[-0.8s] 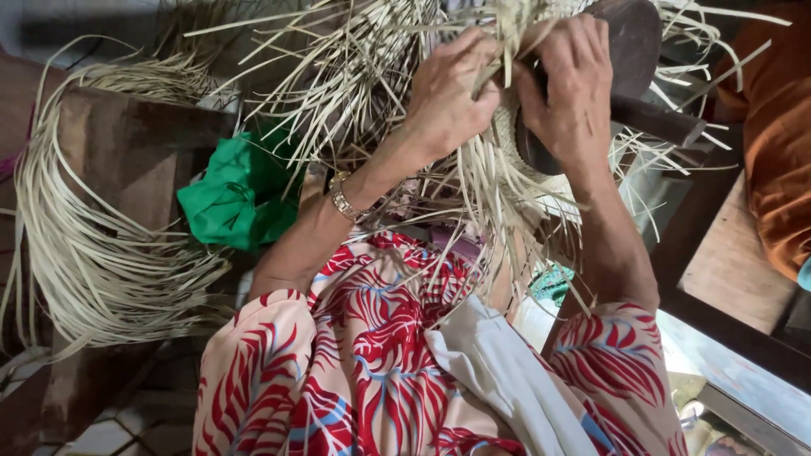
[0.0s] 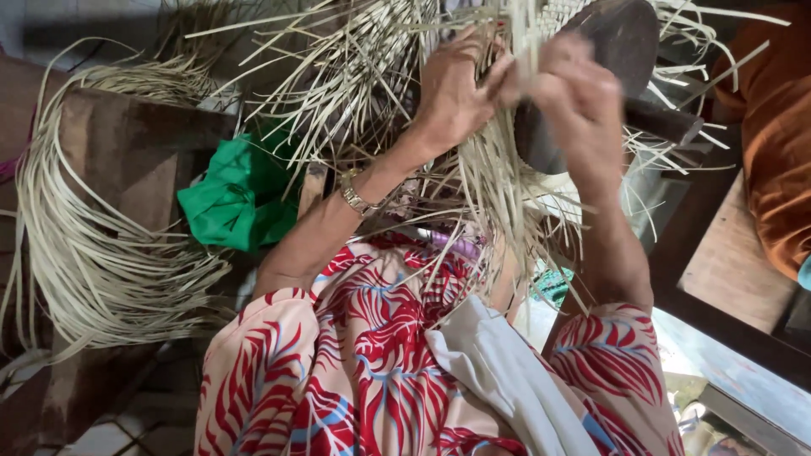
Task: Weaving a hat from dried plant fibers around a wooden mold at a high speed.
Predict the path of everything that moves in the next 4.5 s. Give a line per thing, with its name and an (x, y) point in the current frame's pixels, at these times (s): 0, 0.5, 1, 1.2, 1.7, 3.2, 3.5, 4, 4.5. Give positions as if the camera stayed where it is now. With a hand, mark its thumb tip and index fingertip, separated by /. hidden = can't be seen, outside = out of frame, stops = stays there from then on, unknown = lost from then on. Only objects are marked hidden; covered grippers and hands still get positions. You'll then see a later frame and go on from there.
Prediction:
partly woven straw hat with loose fiber strands: (488, 61) (489, 60) (492, 58) (489, 65) (486, 66) (475, 71) (477, 71) (483, 70) (485, 71)
left hand: (507, 60)/(499, 54) (500, 80)/(490, 56) (518, 55)/(502, 67) (485, 83)/(471, 85) (468, 94)/(462, 102) (471, 96)/(482, 77) (478, 78)/(480, 83) (486, 71)/(491, 73) (493, 69)/(503, 73)
right hand: (531, 84)/(538, 109) (508, 58)/(518, 46) (455, 124)/(459, 126) (486, 122)/(485, 111) (475, 92)/(502, 57) (477, 65)/(487, 56) (482, 79)/(495, 67) (507, 65)/(510, 70) (510, 58)/(515, 63)

